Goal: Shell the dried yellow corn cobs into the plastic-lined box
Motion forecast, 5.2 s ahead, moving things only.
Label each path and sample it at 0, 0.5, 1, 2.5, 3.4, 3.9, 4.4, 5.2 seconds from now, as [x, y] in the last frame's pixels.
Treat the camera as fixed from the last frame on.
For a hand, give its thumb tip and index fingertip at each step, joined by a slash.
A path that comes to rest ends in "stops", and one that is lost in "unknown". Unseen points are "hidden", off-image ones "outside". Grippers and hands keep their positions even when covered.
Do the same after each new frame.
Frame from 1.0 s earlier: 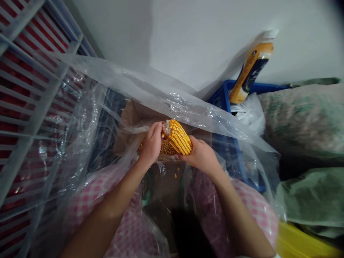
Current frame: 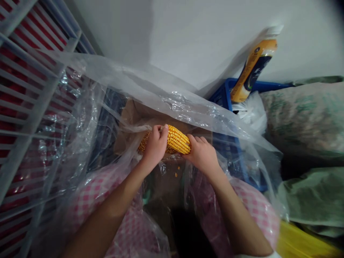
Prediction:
dried yellow corn cob: [181, 143] [181, 140] [177, 151] [180, 163] [178, 158] [180, 161] [180, 166] [181, 166]
left hand: [166, 125]/[166, 132] [159, 119]/[166, 125] [166, 124]/[175, 122] [174, 135]/[181, 133] [175, 135]/[180, 134] [179, 138]/[183, 138] [180, 139]/[186, 140] [176, 136]/[187, 136]
right hand: [184, 153]/[187, 138] [179, 155]/[184, 143] [169, 151]/[169, 145] [185, 130]/[185, 127] [188, 135]/[187, 126] [191, 137]/[188, 128] [190, 129]/[188, 133] [187, 128]/[185, 130]

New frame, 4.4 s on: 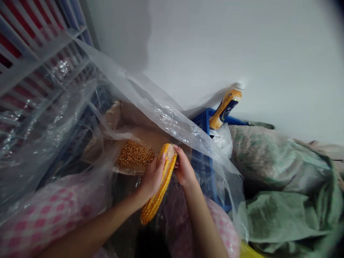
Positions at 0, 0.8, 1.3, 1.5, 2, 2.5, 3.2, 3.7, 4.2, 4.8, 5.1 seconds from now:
dried yellow corn cob: [160, 183] [161, 183] [163, 189] [159, 179] [138, 145] [150, 152] [133, 141] [166, 163] [171, 165] [171, 171] [170, 171]
left hand: [165, 155]/[169, 156] [161, 151]/[171, 152] [150, 153]/[167, 159] [140, 155]/[156, 156] [109, 136]/[128, 127] [135, 131]/[145, 139] [116, 123]/[126, 129] [162, 141]/[169, 148] [178, 165]/[177, 168] [173, 161]/[174, 167] [167, 158]/[175, 167]
right hand: [176, 147]/[173, 150] [173, 145]/[171, 146] [172, 146]/[170, 145] [176, 146]/[173, 145] [161, 159]/[157, 163] [192, 142]/[190, 146] [186, 141]/[168, 148] [180, 144]/[169, 145] [197, 143]/[179, 142] [196, 145]/[177, 144] [199, 141]/[178, 141]

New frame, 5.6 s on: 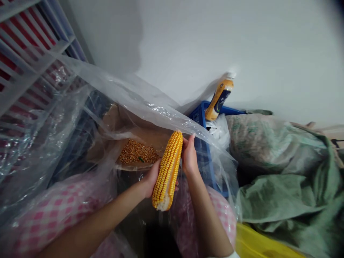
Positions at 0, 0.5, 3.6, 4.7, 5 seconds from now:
dried yellow corn cob: [168, 170] [169, 170] [147, 151] [149, 151] [151, 152]
left hand: [163, 158]/[176, 172] [164, 158]/[172, 164] unknown

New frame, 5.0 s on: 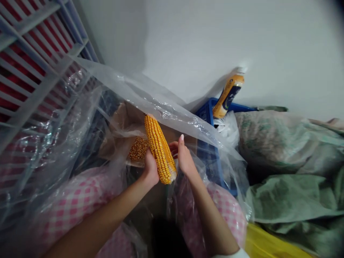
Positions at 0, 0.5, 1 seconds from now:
left hand: [156, 145]/[168, 145] [154, 145]/[160, 145] [159, 149]/[171, 149]
right hand: [182, 137]/[166, 153] [170, 143]/[164, 146] [198, 133]/[179, 138]

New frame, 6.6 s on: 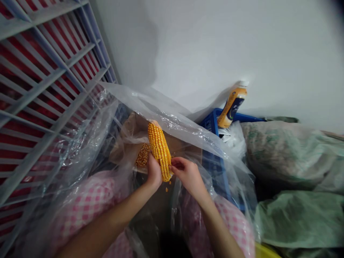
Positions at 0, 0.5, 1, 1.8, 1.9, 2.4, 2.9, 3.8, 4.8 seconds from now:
dried yellow corn cob: [160, 150] [159, 150] [159, 150] [148, 145] [145, 143] [147, 141] [148, 142] [150, 142] [152, 143]
right hand: [171, 168]/[169, 165] [171, 168]/[168, 165] [171, 166]/[168, 163] [173, 162]/[171, 153] [168, 165]/[163, 156] [165, 165]/[164, 158] [167, 163]/[165, 157] [167, 162]/[164, 157] [168, 157]/[166, 153]

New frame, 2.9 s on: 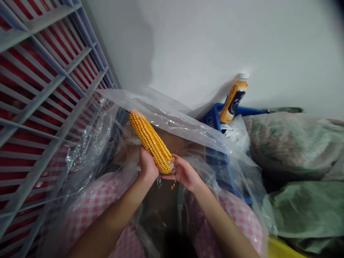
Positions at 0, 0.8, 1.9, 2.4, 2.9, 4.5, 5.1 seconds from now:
right hand: [171, 162]/[169, 156] [171, 161]/[168, 156] [172, 156]/[169, 152] [176, 163]/[170, 156] [178, 163]/[169, 156] [167, 165]/[168, 156] [165, 167]/[169, 154]

